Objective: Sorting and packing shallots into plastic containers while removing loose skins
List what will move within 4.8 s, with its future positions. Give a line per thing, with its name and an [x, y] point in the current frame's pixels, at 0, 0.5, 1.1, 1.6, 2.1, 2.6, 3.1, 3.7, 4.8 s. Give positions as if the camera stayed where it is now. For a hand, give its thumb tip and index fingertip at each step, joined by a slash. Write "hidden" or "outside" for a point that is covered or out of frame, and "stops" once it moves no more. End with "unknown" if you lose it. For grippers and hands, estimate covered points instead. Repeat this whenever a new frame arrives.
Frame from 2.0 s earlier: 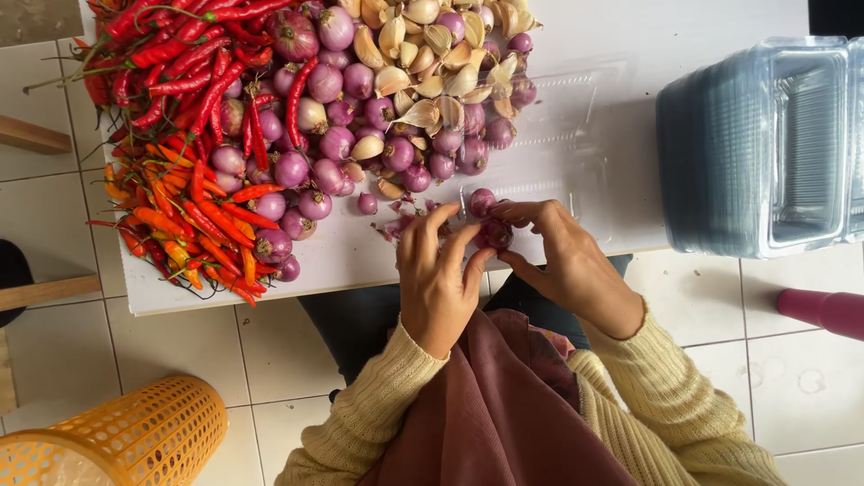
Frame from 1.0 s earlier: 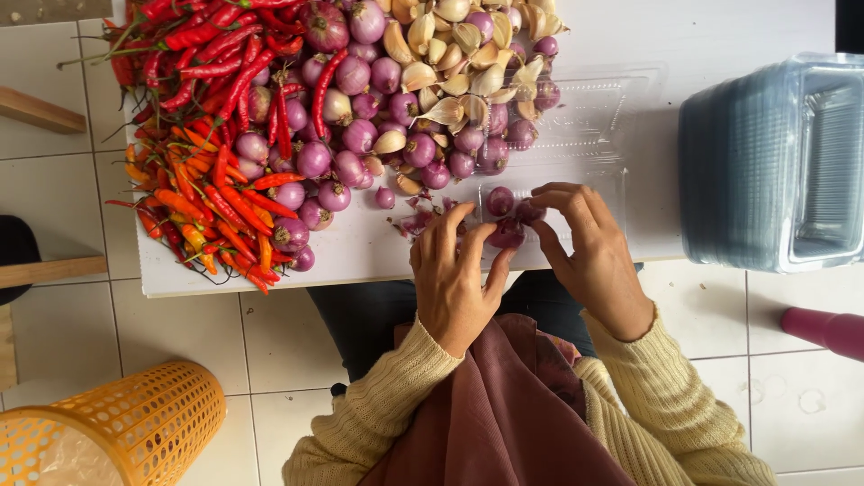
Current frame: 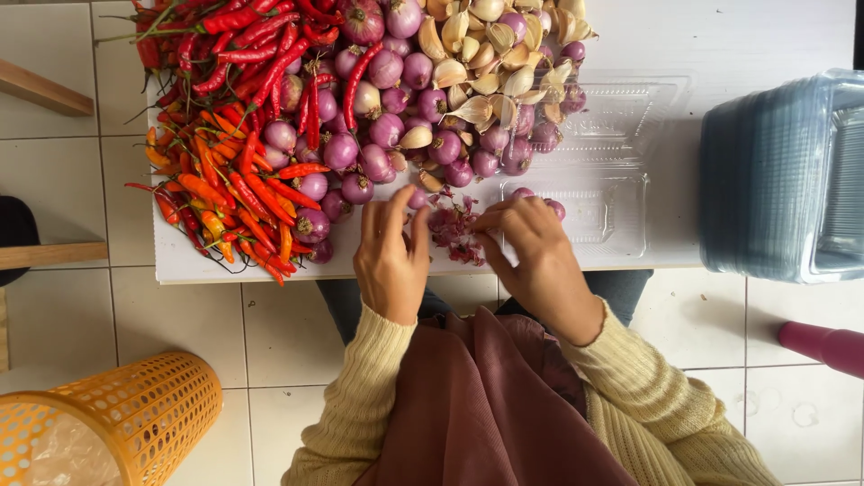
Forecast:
small purple shallot: [416, 198] [556, 227] [573, 232] hidden hidden hidden hidden hidden [554, 240]
round purple shallot: [445, 146] [445, 146] [445, 146] [445, 146] [445, 146] [453, 158] [461, 174] [526, 235] [594, 208]
left hand: [426, 208]/[413, 188] [554, 237]/[563, 212] [556, 221]/[562, 199] [560, 212]/[557, 211] [443, 218]/[443, 214] [423, 225]/[420, 219] [419, 220]/[413, 200] [513, 253]/[520, 236] [566, 239]/[566, 220]
right hand: [480, 232]/[475, 228] [557, 236]/[563, 212] [576, 243]/[583, 221] [567, 235]/[568, 230] [486, 203]/[481, 193] [437, 173]/[442, 139] [460, 196]/[475, 161] [534, 259]/[544, 211] [594, 227]/[611, 191]

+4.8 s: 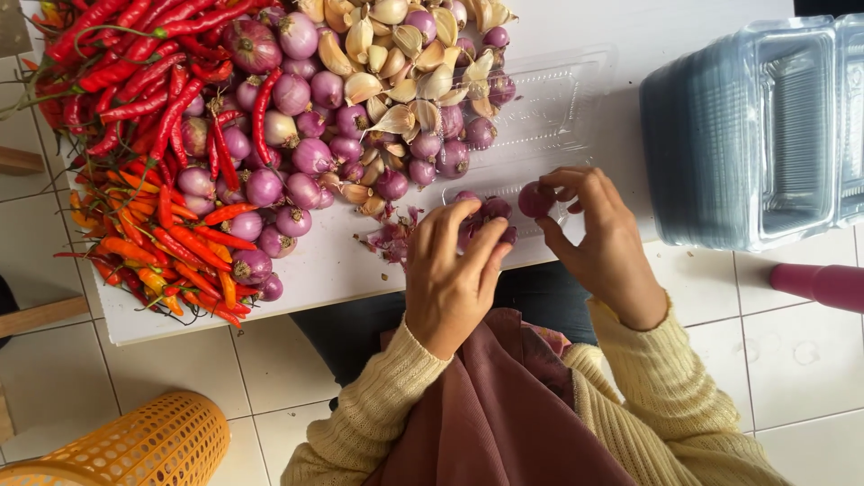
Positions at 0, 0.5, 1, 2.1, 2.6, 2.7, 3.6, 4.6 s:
round purple shallot: [536, 200] [520, 210] [516, 210] [519, 225] stops
dark purple shallot: [393, 185] [393, 185] [393, 185] hidden [442, 237] [449, 244] [451, 266] [557, 211]
left hand: [505, 240]/[501, 221] [512, 238]/[494, 195] [494, 241]/[481, 204] [374, 248]/[368, 235] [424, 259]/[406, 222] [435, 268]/[414, 229] [440, 297]/[421, 282] [548, 270]/[541, 219]
right hand: [540, 219]/[548, 180] [531, 228]/[527, 195] [530, 213]/[521, 194] [402, 201]/[372, 180] [444, 265]/[446, 217] [452, 271]/[451, 225] [461, 289]/[473, 257] [559, 231]/[566, 193]

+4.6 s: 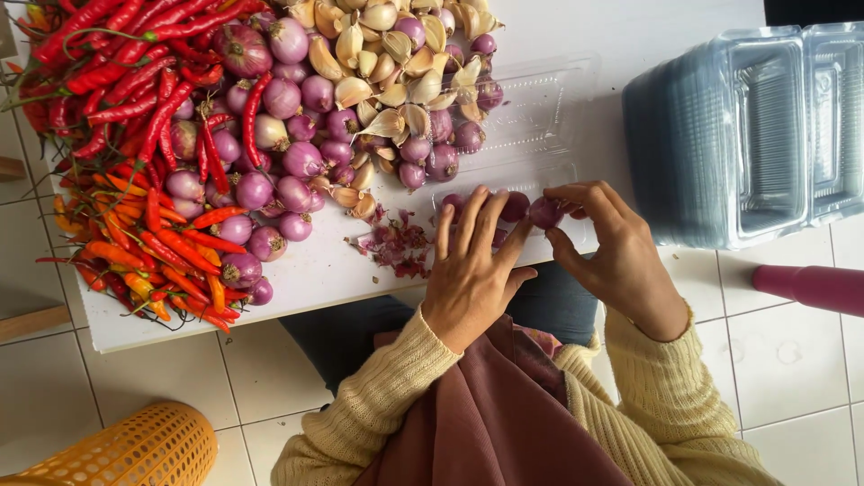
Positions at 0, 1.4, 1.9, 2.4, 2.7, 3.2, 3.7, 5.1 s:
dark purple shallot: [545, 212] [511, 200] stops
large purple shallot: [255, 190] [255, 190] [255, 190] [256, 192] [263, 196] [352, 234] [378, 248] [374, 269]
left hand: [538, 270]/[530, 219] [500, 265]/[464, 222] [340, 269]/[342, 253] [334, 274]/[322, 269] [324, 272]/[312, 265] [338, 264]/[308, 222] [365, 269]/[344, 232] [364, 292]/[344, 259]
right hand: [548, 231]/[554, 193] [524, 217]/[525, 211] [360, 232]/[362, 230] [275, 218]/[243, 176] [276, 219]/[254, 181] [358, 258]/[354, 218] [396, 227]/[381, 227] [392, 288]/[390, 279]

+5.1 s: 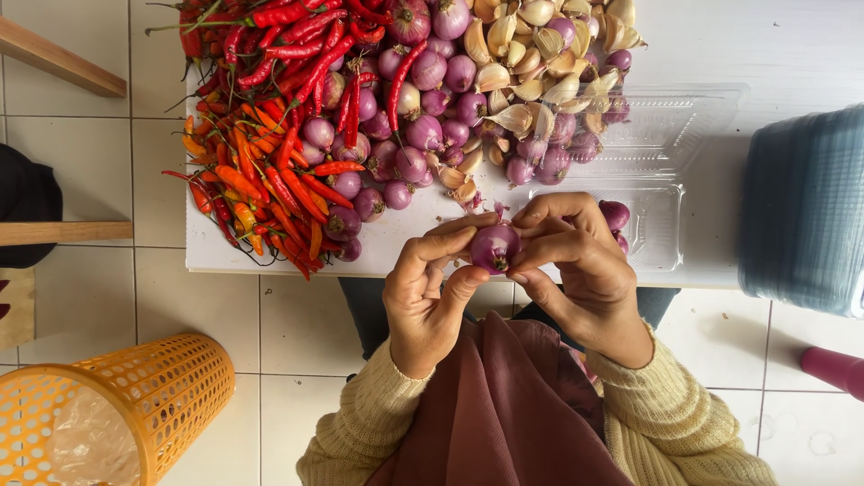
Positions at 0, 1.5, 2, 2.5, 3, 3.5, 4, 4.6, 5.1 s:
large purple shallot: [495, 248] [497, 250] [497, 250] [487, 249] [489, 250] [461, 234] [461, 235] [476, 248] [482, 255]
left hand: [488, 268]/[472, 232] [496, 270]/[475, 240] [504, 276]/[470, 245] [500, 270]/[465, 225] [508, 267]/[476, 252] [461, 256]/[441, 217] [457, 253]/[441, 217] [478, 273]/[466, 230] [492, 281]/[466, 250]
right hand: [516, 270]/[519, 260] [519, 273]/[529, 257] [517, 273]/[526, 264] [513, 276]/[528, 247] [516, 263]/[524, 253] [528, 224]/[515, 218] [486, 236]/[486, 223] [493, 260]/[504, 258] [503, 266]/[513, 272]

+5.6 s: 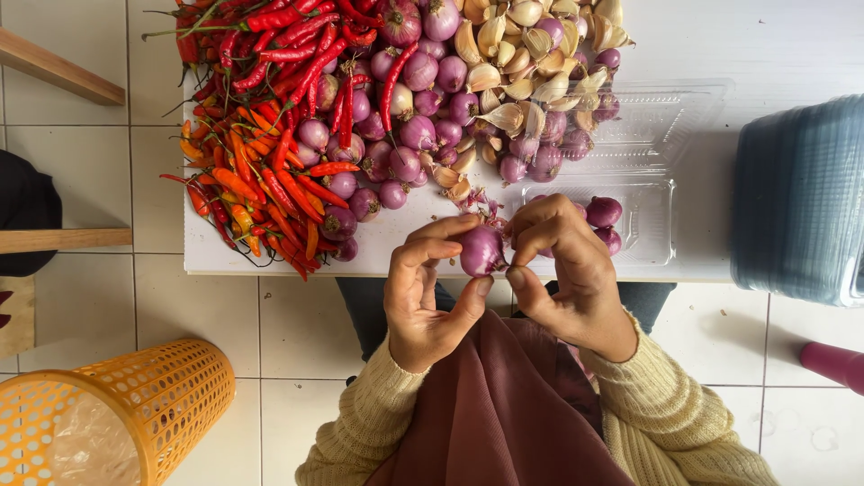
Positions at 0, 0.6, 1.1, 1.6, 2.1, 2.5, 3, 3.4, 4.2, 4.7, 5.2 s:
large purple shallot: [482, 251] [521, 253] [656, 228] [641, 232] [637, 235] stops
small pale purple shallot: hidden hidden hidden hidden hidden hidden hidden hidden [481, 244] [659, 213] hidden
left hand: [493, 277]/[459, 246] [534, 275]/[509, 238] [620, 265]/[624, 240] [623, 268]/[624, 243] [558, 251]/[548, 246] [422, 234]/[423, 221] [411, 229]/[408, 216] [406, 224]/[405, 209] [477, 257]/[465, 240] [555, 252]/[560, 239] [561, 247]/[561, 231]
right hand: [510, 267]/[518, 266] [531, 283]/[537, 225] [650, 244]/[682, 214] [654, 237]/[655, 235] [587, 239]/[585, 234] [432, 201]/[430, 177] [417, 199]/[426, 164] [436, 208]/[448, 180] [485, 267]/[487, 233] [658, 222]/[676, 209] [638, 207]/[640, 201]

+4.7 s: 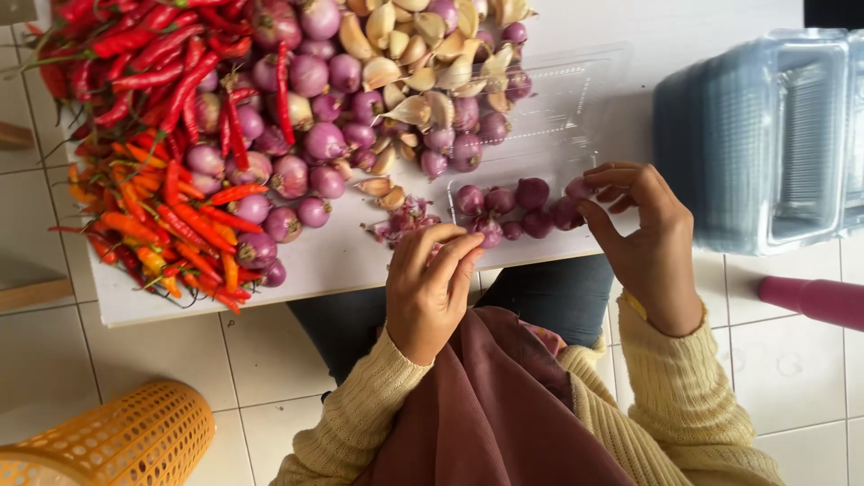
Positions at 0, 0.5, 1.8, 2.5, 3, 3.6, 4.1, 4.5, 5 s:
small pale purple shallot: [581, 189] hidden [551, 191] stops
small dark shallot: hidden hidden hidden hidden [375, 215] [419, 260] [418, 264] stops
left hand: [478, 248]/[480, 234] [488, 239]/[485, 223] [365, 178]/[358, 160] [352, 202]/[350, 190] [342, 223]/[346, 198] [412, 274]/[395, 239] [418, 277]/[402, 244] stops
right hand: [579, 199]/[593, 184] [561, 185]/[562, 179] [453, 245]/[446, 235] [377, 177]/[355, 164] [366, 233]/[356, 197] [425, 281]/[432, 243] [430, 281]/[437, 267] [438, 270]/[441, 255] [438, 261]/[437, 256]

